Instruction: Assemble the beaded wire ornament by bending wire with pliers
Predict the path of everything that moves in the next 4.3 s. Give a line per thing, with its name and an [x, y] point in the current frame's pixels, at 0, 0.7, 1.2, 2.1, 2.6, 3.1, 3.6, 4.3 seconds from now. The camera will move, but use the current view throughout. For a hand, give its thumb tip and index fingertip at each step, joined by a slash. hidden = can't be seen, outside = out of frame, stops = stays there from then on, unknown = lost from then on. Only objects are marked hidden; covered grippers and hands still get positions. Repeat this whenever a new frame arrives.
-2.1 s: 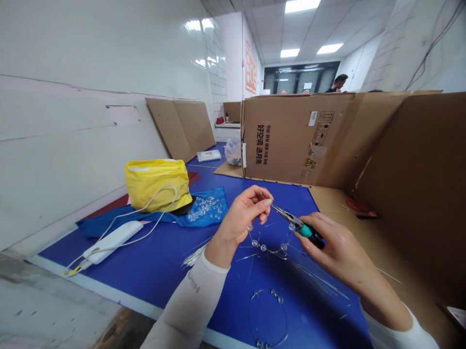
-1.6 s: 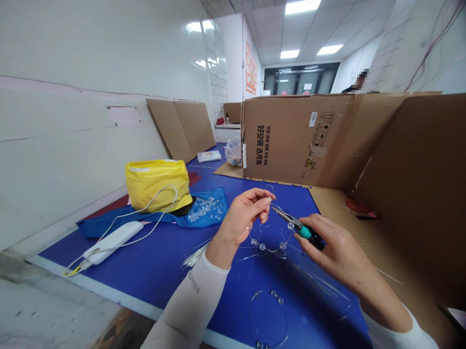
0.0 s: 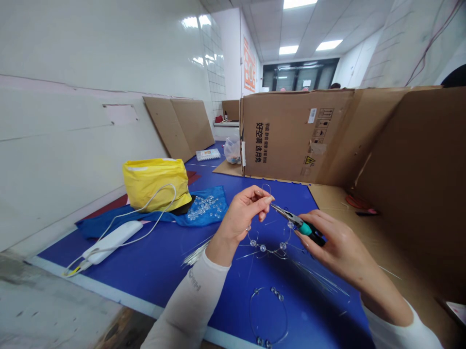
green-handled needle-nose pliers: [304, 225] [303, 226] [304, 225] [314, 222] [328, 219] [314, 229] [303, 234] [300, 251]
beaded wire ornament: [269, 226] [269, 226] [269, 227] [273, 240] [273, 229] [277, 215] [278, 211] [283, 217]
left hand: [275, 197]/[270, 200] [275, 198]/[271, 201] [275, 198]/[270, 201] [279, 212]/[271, 214] [282, 213]/[274, 216] [272, 195]/[267, 200] [268, 198]/[268, 198] [267, 206]/[271, 205]
right hand: [300, 230]/[295, 226] [299, 230]/[294, 227] [300, 231]/[296, 225] [327, 228]/[311, 220] [335, 224]/[325, 214] [306, 233]/[302, 229] [298, 236]/[286, 243] [302, 243]/[286, 263]

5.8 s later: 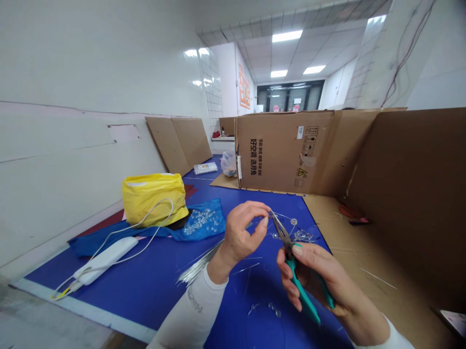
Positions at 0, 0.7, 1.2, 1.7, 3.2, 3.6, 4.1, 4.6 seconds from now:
green-handled needle-nose pliers: [292, 252] [293, 248] [295, 244] [299, 241] [296, 251] stops
beaded wire ornament: [278, 224] [280, 220] [281, 218] [284, 215] [271, 233] [270, 231] [269, 235] [266, 234]
left hand: [267, 219]/[271, 220] [265, 213]/[270, 215] [261, 206]/[261, 213] [268, 207]/[269, 221] [267, 215]/[270, 222] [267, 217]/[271, 222] [267, 220]/[270, 224] [266, 220]/[268, 224]
right hand: [291, 248]/[280, 266] [287, 247]/[279, 260] [288, 244]/[280, 252] [293, 243]/[284, 251] [291, 255]/[287, 267] [291, 255]/[288, 268] [290, 256]/[291, 269] [291, 256]/[294, 267]

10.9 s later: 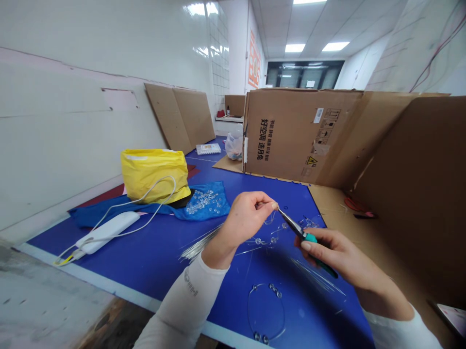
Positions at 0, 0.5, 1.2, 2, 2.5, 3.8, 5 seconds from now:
right hand: [299, 245]/[308, 259] [298, 243]/[300, 248] [296, 244]/[294, 245] [300, 242]/[299, 253] [299, 241]/[293, 249] [297, 239]/[304, 254] [297, 238]/[303, 254]

